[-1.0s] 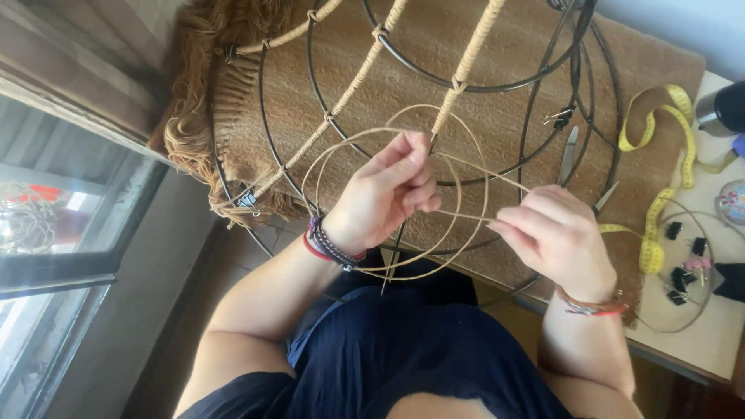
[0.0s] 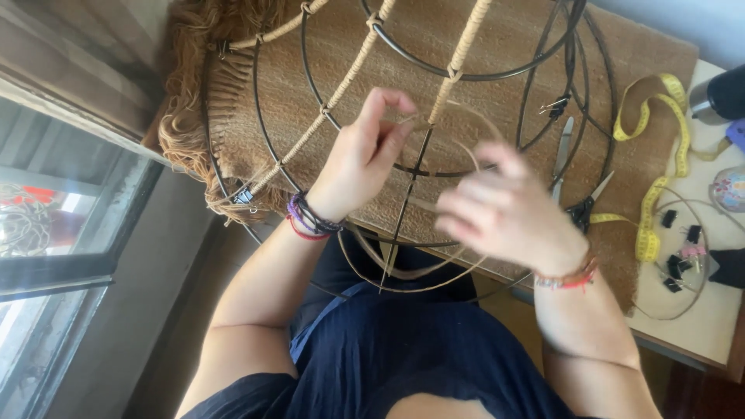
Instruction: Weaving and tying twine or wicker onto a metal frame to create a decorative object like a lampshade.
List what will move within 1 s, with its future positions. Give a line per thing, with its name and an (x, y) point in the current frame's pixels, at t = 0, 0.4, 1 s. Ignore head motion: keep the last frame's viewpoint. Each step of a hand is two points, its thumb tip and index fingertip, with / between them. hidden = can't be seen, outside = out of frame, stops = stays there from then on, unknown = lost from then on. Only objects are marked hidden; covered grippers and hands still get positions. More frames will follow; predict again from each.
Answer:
looped tan wicker strand: (425, 198) (424, 205) (437, 166)
left hand: (401, 131)/(408, 108) (401, 132)/(396, 142) (396, 129)/(401, 138)
right hand: (438, 216)/(442, 208) (446, 159)/(448, 147) (449, 238)/(442, 211)

